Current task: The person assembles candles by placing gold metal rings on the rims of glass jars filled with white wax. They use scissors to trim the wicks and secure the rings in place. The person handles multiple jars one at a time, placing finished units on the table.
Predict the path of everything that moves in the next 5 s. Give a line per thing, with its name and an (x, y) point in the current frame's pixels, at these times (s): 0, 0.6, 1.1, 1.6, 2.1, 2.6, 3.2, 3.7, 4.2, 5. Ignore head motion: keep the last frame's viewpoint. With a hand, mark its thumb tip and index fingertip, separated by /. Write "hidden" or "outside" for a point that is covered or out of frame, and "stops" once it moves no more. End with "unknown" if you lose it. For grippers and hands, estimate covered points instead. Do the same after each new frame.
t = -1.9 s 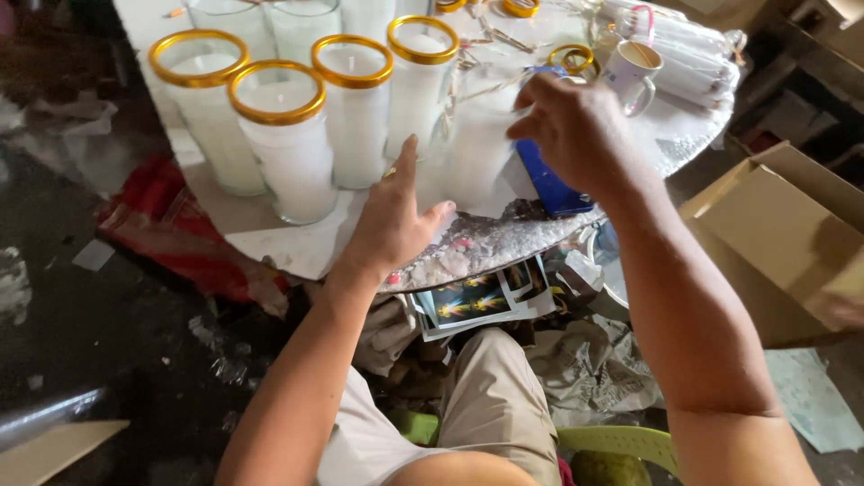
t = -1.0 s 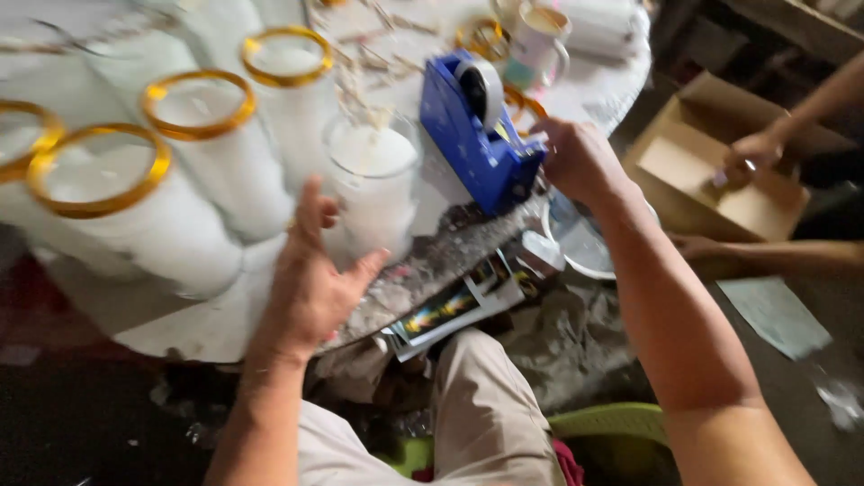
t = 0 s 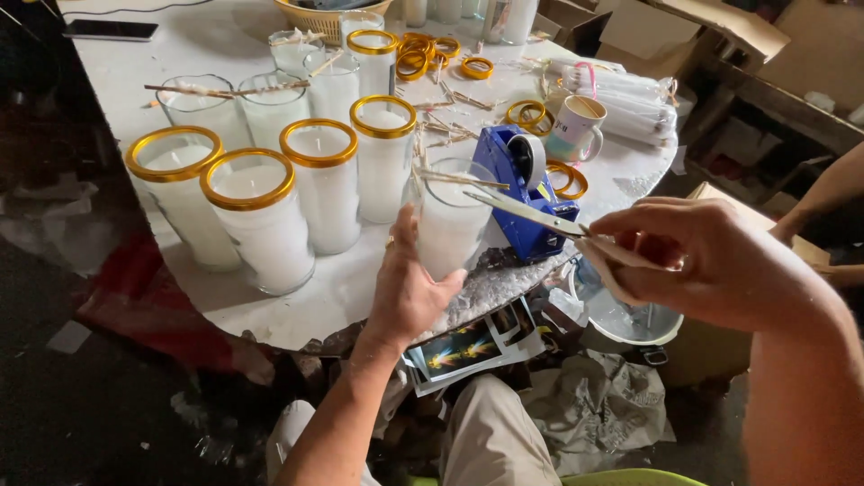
white-handled scissors: (574, 229) (547, 219) (552, 203) (542, 207) (548, 210) (547, 196) (585, 204) hidden hidden hidden
gold metal ring: (564, 178) (564, 178) (564, 178) (564, 178) (564, 178) (564, 178) (564, 178) (564, 178) (562, 173) (461, 178)
left hand: (464, 271)/(408, 204) (464, 282)/(421, 220) (463, 279)/(425, 222) (464, 279)/(418, 218) (464, 281)/(422, 220) (463, 282)/(420, 219) (470, 274)/(421, 212) (468, 276)/(428, 227) (473, 271)/(434, 219) (491, 224)/(424, 142)
right hand: (615, 271)/(586, 236) (575, 257)/(551, 224) (594, 241)/(561, 211) (575, 241)/(546, 213) (575, 245)/(553, 221) (575, 227)/(556, 204) (590, 219)/(591, 206) (560, 203)/(553, 210) (536, 190)/(540, 184) (481, 199)/(468, 190)

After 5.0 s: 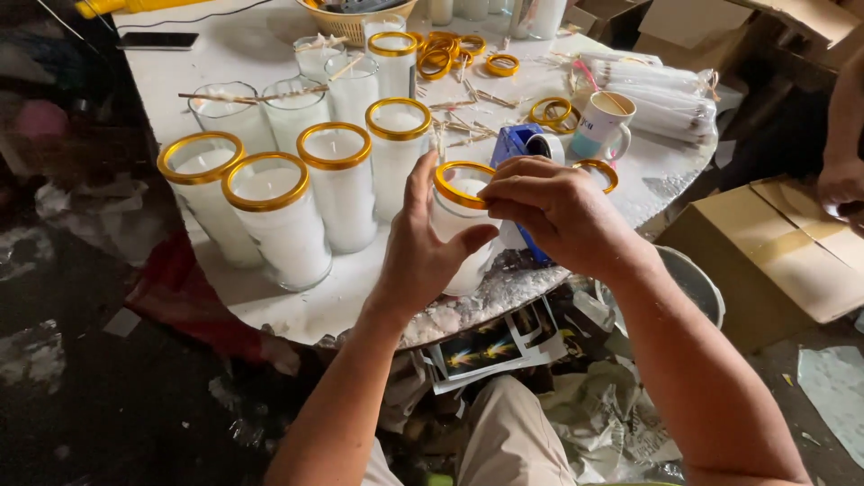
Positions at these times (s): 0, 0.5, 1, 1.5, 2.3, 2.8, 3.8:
blue tape dispenser: (527, 162) (527, 162) (527, 162) (544, 195) (556, 186) (550, 188) (549, 189)
strip of clear tape: hidden hidden hidden hidden (598, 329) (568, 319) (493, 232)
left hand: (500, 230)/(434, 147) (490, 237)/(450, 169) (493, 234)/(450, 166) (557, 311)/(535, 258) (569, 230)/(580, 249) (566, 234)/(576, 250) (423, 182)/(420, 186)
right hand: (488, 205)/(475, 195) (487, 219)/(475, 211) (493, 216)/(496, 171) (570, 217)/(577, 181) (615, 431)/(648, 397) (567, 394)/(580, 367) (576, 275)/(565, 261)

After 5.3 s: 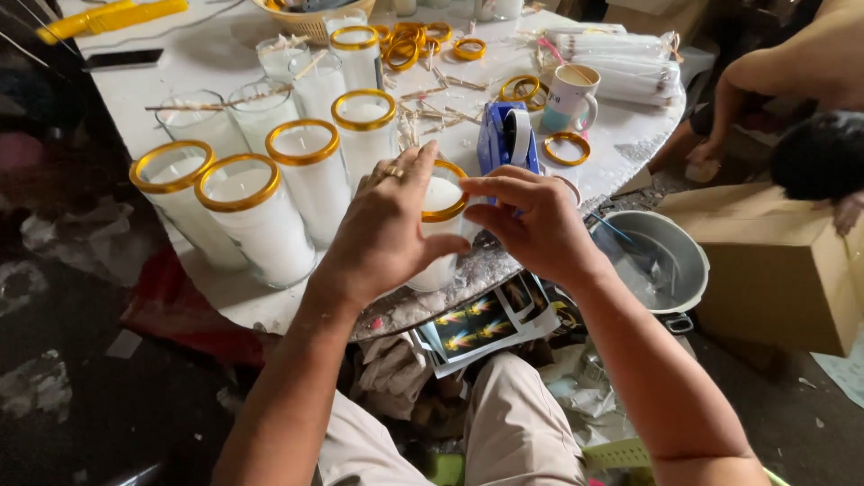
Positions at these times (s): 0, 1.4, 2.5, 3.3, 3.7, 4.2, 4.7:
glass jar candle: (435, 229) (432, 231) (436, 222) (440, 215) (437, 213) (429, 213) (427, 210)
gold metal ring: (435, 190) (433, 193) (435, 181) (436, 176) (436, 175) (428, 173) (428, 171)
left hand: (471, 247)/(436, 143) (468, 255)/(403, 155) (475, 218)/(407, 158) (474, 217)/(413, 154) (470, 220)/(412, 154) (472, 214)/(418, 152) (466, 245)/(395, 204)
right hand: (463, 211)/(457, 182) (480, 179)/(465, 162) (457, 188)/(459, 142) (427, 163)/(428, 159) (429, 157)/(427, 152) (422, 188)/(438, 146) (563, 150)/(565, 135)

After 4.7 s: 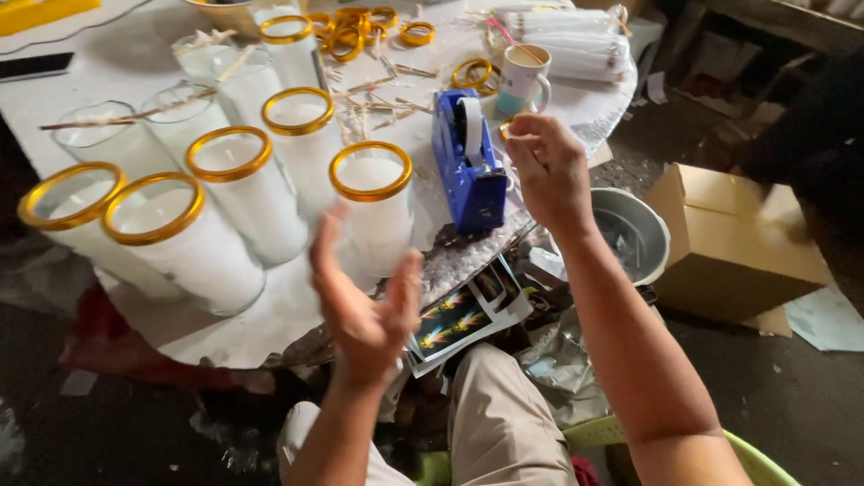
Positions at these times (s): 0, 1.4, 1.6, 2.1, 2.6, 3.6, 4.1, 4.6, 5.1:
blue tape dispenser: (468, 162) (461, 152) (453, 161) (455, 169) (436, 161) stops
strip of clear tape: hidden (509, 287) (510, 288) (507, 282) (488, 217) (499, 243) (428, 237) (405, 191) (429, 190)
left hand: (415, 255)/(327, 219) (490, 197)/(506, 211) (490, 198)/(504, 213) (492, 199)/(499, 214) (495, 210)/(496, 231) (485, 255)/(483, 229) (345, 243)/(357, 241) (305, 192)/(325, 200) (311, 199)/(295, 164)
right hand: (512, 139)/(513, 122) (525, 364)/(535, 349) (525, 361)/(533, 343) (519, 361)/(526, 342) (494, 200)/(491, 167) (507, 223)/(500, 175) (513, 259)/(504, 214) (499, 226)/(489, 200) (487, 236)/(474, 208)

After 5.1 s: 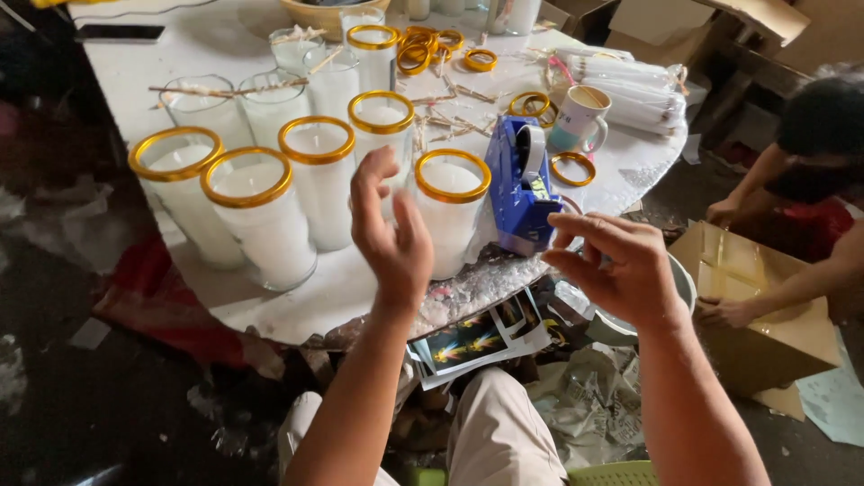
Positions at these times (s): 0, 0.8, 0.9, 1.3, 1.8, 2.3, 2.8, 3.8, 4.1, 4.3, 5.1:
glass jar candle: (448, 215) (448, 215) (448, 215) (429, 225) (433, 234) (428, 232) (425, 244) (416, 240) (410, 237) (411, 234) (399, 214)
gold metal ring: (452, 175) (452, 175) (452, 175) (428, 187) (437, 196) (425, 196) (428, 204) (418, 200) (411, 197) (414, 196) (388, 183)
strip of clear tape: (506, 203) (456, 182) (454, 183) (442, 262) (451, 205) (453, 265) hidden hidden hidden hidden hidden
left hand: (393, 194)/(391, 159) (441, 229)/(428, 192) (456, 258)/(419, 155) (461, 230)/(399, 152) (444, 253)/(420, 142) (446, 244)/(435, 159) (459, 270)/(433, 135) (413, 274)/(374, 211) (420, 279)/(371, 214) (424, 275)/(381, 231) (404, 266)/(382, 239)
right hand: (553, 254)/(547, 226) (488, 189)/(471, 170) (483, 201)/(468, 176) (474, 298)/(462, 309) (468, 213)/(460, 196) (473, 274)/(466, 282) (453, 233)/(444, 155) (508, 25)/(486, 112) (455, 88)/(467, 144) (486, 184)/(479, 216) (603, 168)/(602, 161)

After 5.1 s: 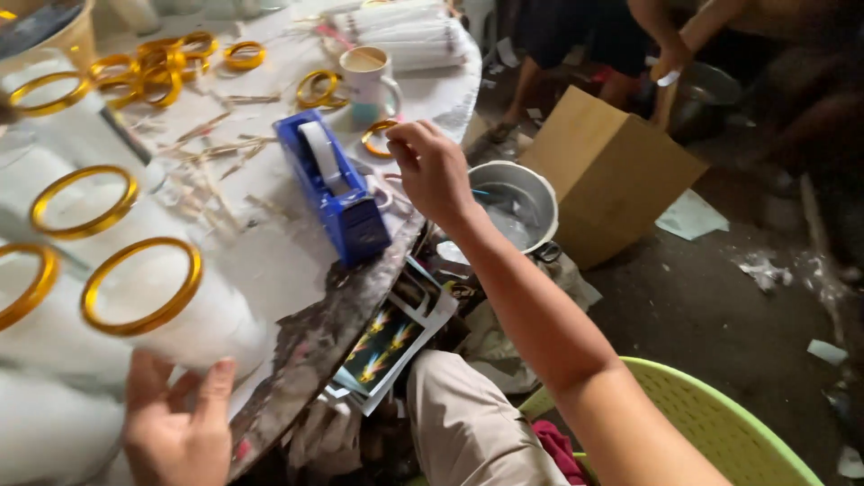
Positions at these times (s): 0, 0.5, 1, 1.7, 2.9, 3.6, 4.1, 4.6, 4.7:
glass jar candle: (182, 311) (207, 308) (168, 414) (181, 451) (175, 445) (189, 459) (202, 445) (183, 436) (184, 451)
gold metal ring: (142, 285) (177, 275) (104, 470) outside outside outside outside outside outside
gold metal ring: (383, 139) (387, 135) (321, 276) (213, 379) (235, 282) (208, 359) (225, 285) (188, 480) (216, 362)
left hand: (226, 362)/(179, 348) (244, 320)/(95, 238) (213, 432)/(61, 410) outside outside outside (244, 485)/outside outside outside
right hand: (392, 142)/(388, 136) (402, 141)/(399, 144) (366, 271)/(345, 235) (250, 418)/(234, 329) (243, 317)/(254, 243) (229, 398)/(226, 310) (231, 322)/(228, 245) outside/(194, 432) (240, 380)/(229, 328)

